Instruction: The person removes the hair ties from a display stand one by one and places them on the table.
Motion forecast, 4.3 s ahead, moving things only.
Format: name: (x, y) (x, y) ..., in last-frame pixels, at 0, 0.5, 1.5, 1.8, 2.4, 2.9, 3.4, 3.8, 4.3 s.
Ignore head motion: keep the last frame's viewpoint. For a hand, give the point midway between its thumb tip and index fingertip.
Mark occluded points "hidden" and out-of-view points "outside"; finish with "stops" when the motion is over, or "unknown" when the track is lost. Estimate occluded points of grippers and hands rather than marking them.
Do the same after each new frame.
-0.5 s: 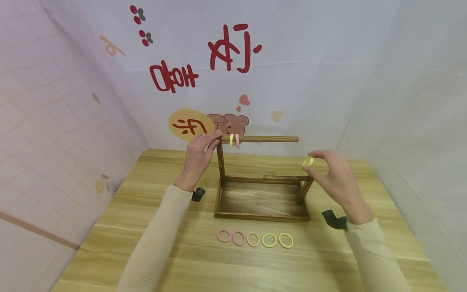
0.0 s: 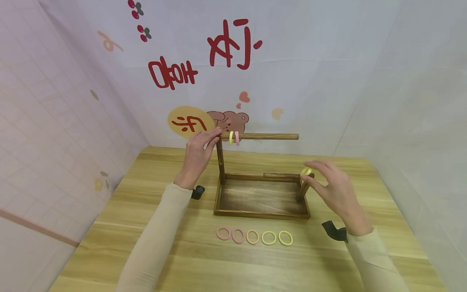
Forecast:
yellow hair tie: (306, 172) (305, 183) (304, 206) (302, 214) (301, 223) (300, 230) (301, 235) stops
right hand: (305, 172) (303, 184) (303, 208) (302, 216) (300, 224) (299, 233) (297, 238) stops

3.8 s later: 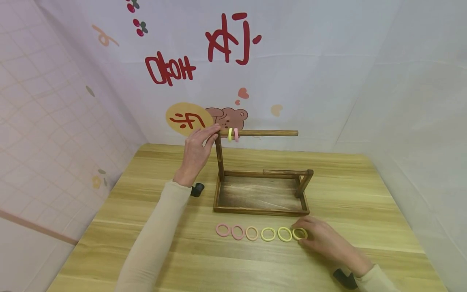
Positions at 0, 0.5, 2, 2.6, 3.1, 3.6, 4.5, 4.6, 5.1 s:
right hand: (297, 237) (297, 238) (283, 184) (272, 165) (260, 153) (251, 145) (237, 139) stops

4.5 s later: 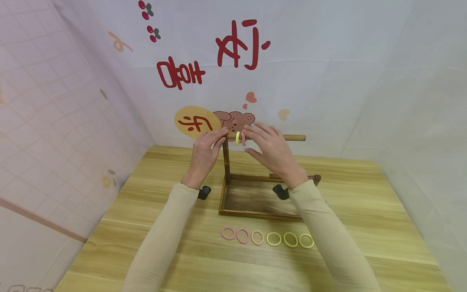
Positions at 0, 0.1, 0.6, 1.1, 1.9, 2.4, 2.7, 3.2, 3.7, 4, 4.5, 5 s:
light pink hair tie: (244, 139) (244, 139) (244, 139) (244, 139) (247, 138) (250, 139) (253, 139) (254, 139) (256, 139) (257, 139) stops
right hand: (244, 142) (244, 142) (242, 140) (242, 139) (245, 138) (248, 137) (250, 138) (252, 138) (254, 137) (256, 137) (257, 138) (259, 137)

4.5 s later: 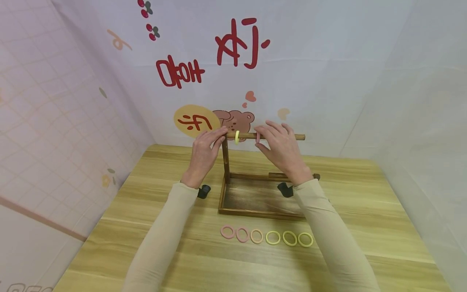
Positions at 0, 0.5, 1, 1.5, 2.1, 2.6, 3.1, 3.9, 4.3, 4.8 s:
light pink hair tie: (258, 138) (260, 137) (262, 137) (264, 137) (267, 137) (269, 137) (271, 137) (275, 137) (277, 137) (280, 137)
right hand: (257, 137) (259, 137) (261, 136) (263, 136) (266, 135) (268, 135) (270, 135) (274, 135) (276, 136) (279, 137)

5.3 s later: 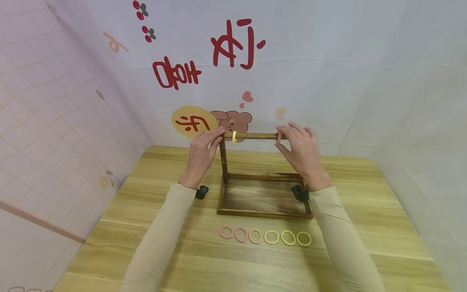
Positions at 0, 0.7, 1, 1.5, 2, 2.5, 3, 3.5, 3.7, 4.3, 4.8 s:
light pink hair tie: (279, 137) (283, 137) (285, 137) (288, 138) (291, 138) (294, 138) (298, 137) (302, 138) (304, 139) (312, 144) (319, 157)
right hand: (278, 137) (283, 136) (284, 136) (288, 137) (291, 137) (294, 136) (298, 136) (302, 137) (304, 140) (312, 144) (320, 157)

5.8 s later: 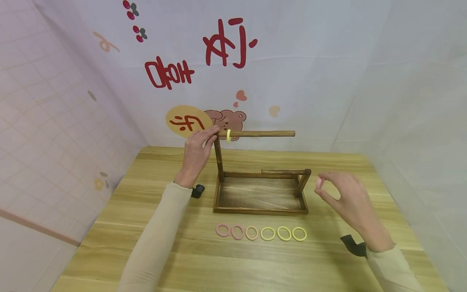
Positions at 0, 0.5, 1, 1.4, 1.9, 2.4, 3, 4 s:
light pink hair tie: (319, 184) (320, 196) (321, 207) (319, 216) (317, 223) (316, 229) (314, 232) (314, 234)
right hand: (320, 187) (321, 197) (321, 208) (319, 218) (317, 225) (315, 230) (312, 235) (311, 232)

